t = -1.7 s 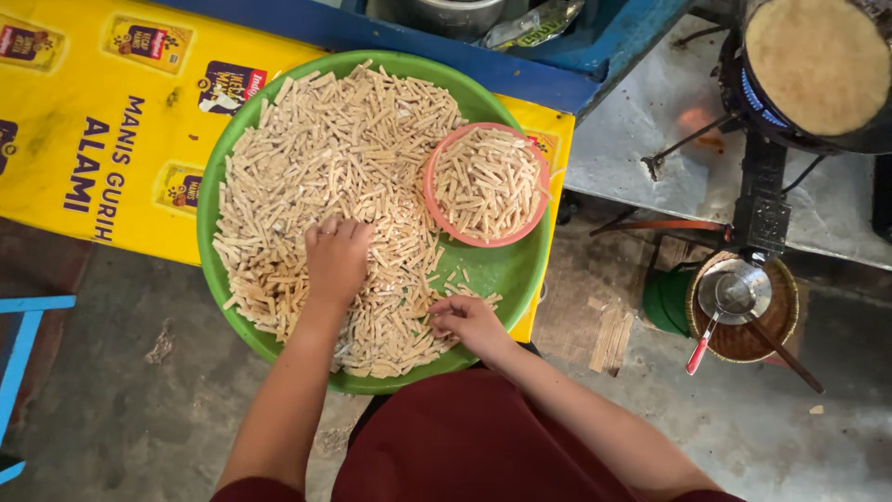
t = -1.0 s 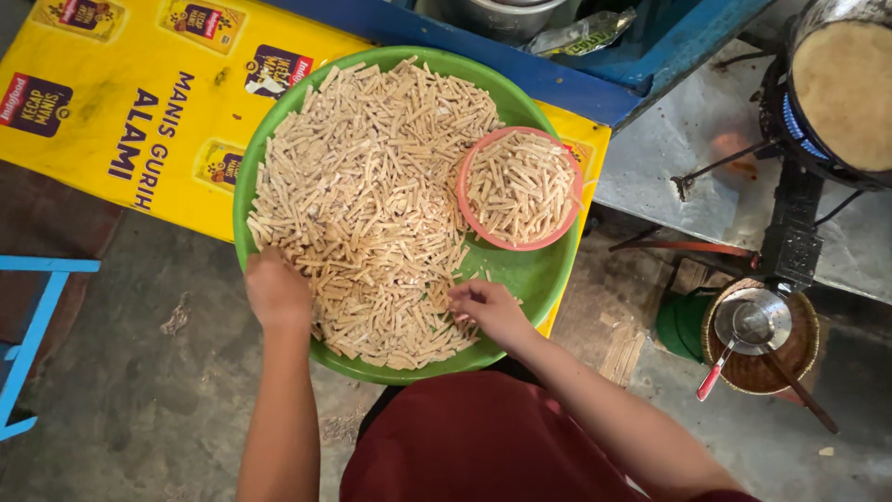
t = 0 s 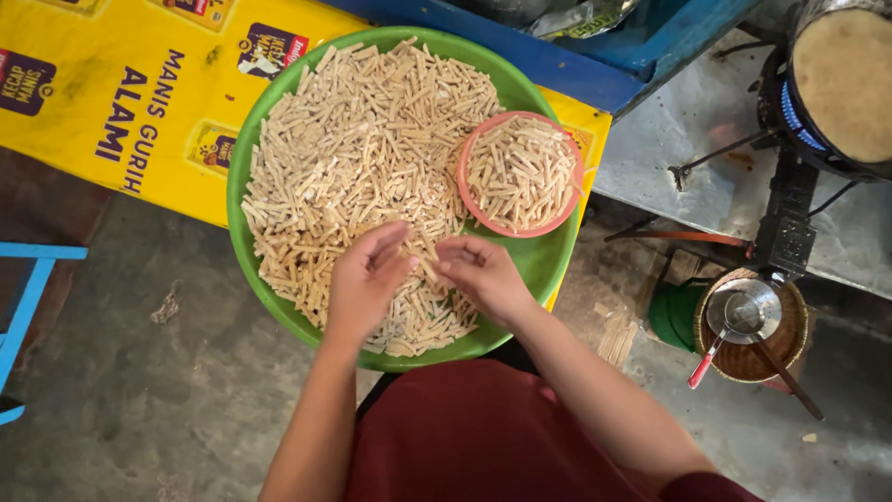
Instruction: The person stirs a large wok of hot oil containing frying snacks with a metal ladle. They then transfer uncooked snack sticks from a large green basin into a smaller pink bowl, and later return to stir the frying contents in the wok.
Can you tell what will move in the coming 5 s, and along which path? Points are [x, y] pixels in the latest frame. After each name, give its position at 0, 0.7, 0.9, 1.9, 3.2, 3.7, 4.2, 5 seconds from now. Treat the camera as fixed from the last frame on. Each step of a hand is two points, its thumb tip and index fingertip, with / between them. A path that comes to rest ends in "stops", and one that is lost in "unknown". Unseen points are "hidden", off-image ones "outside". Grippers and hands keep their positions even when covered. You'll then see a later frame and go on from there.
left hand: [413, 261]/[401, 227] [340, 312]/[345, 297] [349, 314]/[345, 298] [384, 293]/[368, 283] [299, 234]/[296, 215] [258, 213]/[245, 197] [257, 210]/[252, 203] [328, 253]/[330, 238]
right hand: [446, 268]/[438, 251] [443, 300]/[437, 288] [443, 300]/[438, 289] [441, 300]/[434, 290] [455, 299]/[448, 293] [456, 299]/[448, 293] [458, 300]/[451, 294] [452, 299]/[443, 287]

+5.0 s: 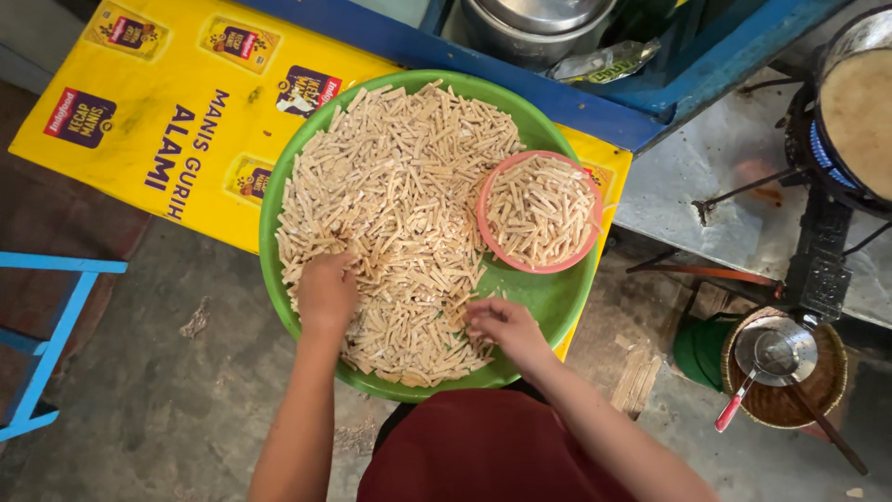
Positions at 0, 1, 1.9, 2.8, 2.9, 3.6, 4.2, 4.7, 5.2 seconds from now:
small clump of uncooked snack sticks: hidden hidden [460, 299] hidden hidden hidden [448, 306] [425, 299] [401, 291]
left hand: [354, 273]/[356, 258] [358, 278]/[353, 261] [453, 302]/[451, 292] [349, 296]/[345, 293] [359, 292]/[354, 283] [305, 267]/[305, 261] [433, 311]/[433, 301] [311, 281]/[301, 279] [403, 300]/[396, 290]
right hand: [475, 320]/[466, 307] [471, 326]/[463, 319] [471, 303]/[460, 289] [467, 323]/[466, 299] [469, 323]/[468, 298] [474, 323]/[468, 304] [466, 323]/[460, 294] [460, 338]/[452, 308] [440, 311]/[438, 281]

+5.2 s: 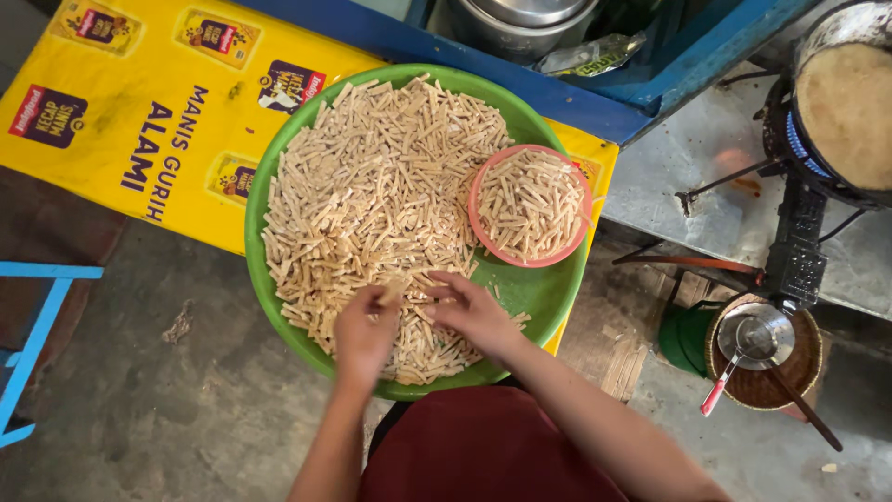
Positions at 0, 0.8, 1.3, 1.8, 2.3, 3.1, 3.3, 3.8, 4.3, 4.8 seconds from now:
left hand: [394, 301]/[386, 291] [348, 298]/[347, 288] [357, 310]/[358, 296] [361, 313]/[359, 307] [361, 316]/[358, 310] [392, 347]/[391, 344] [403, 350]/[406, 350] [405, 356]/[407, 352] [402, 359]/[403, 359] [409, 362]/[410, 363]
right hand: [432, 312]/[429, 282] [462, 264]/[452, 247] [449, 307]/[449, 285] [448, 299]/[448, 294] [449, 304]/[448, 298] [438, 332]/[436, 325] [428, 366]/[438, 361] [438, 363]/[447, 361] [459, 345]/[457, 340] [467, 333]/[463, 324]

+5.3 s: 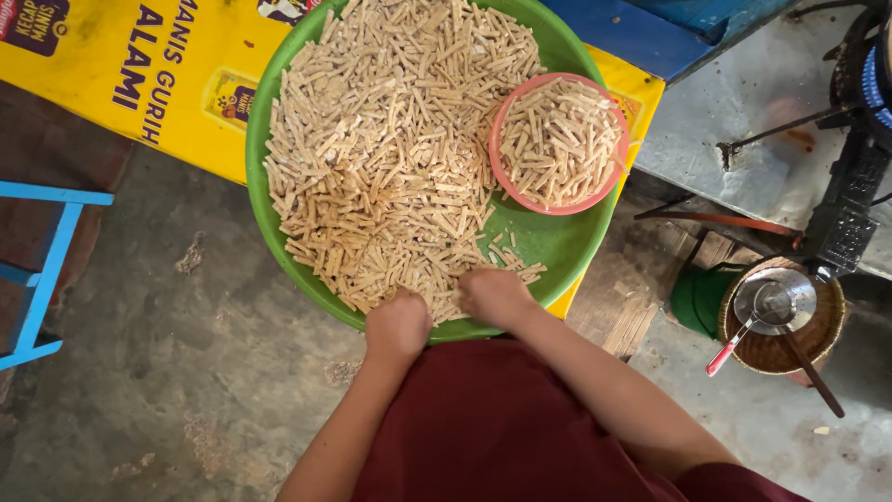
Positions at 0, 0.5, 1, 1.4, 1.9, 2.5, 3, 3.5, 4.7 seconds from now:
left hand: [419, 311]/[414, 312] [428, 281]/[422, 275] [459, 305]/[457, 303] [467, 306]/[465, 302] [452, 285]/[443, 288] [453, 276]/[447, 251] [443, 279]/[442, 259] [483, 299]/[474, 255] [891, 432]/[886, 365]
right hand: [464, 300]/[472, 295] [480, 257]/[485, 264] [513, 261]/[510, 256] [504, 284]/[506, 279] [502, 284]/[506, 281] [585, 194]/[596, 190] [601, 165]/[604, 165] [486, 252]/[461, 251] [865, 367]/[808, 331]

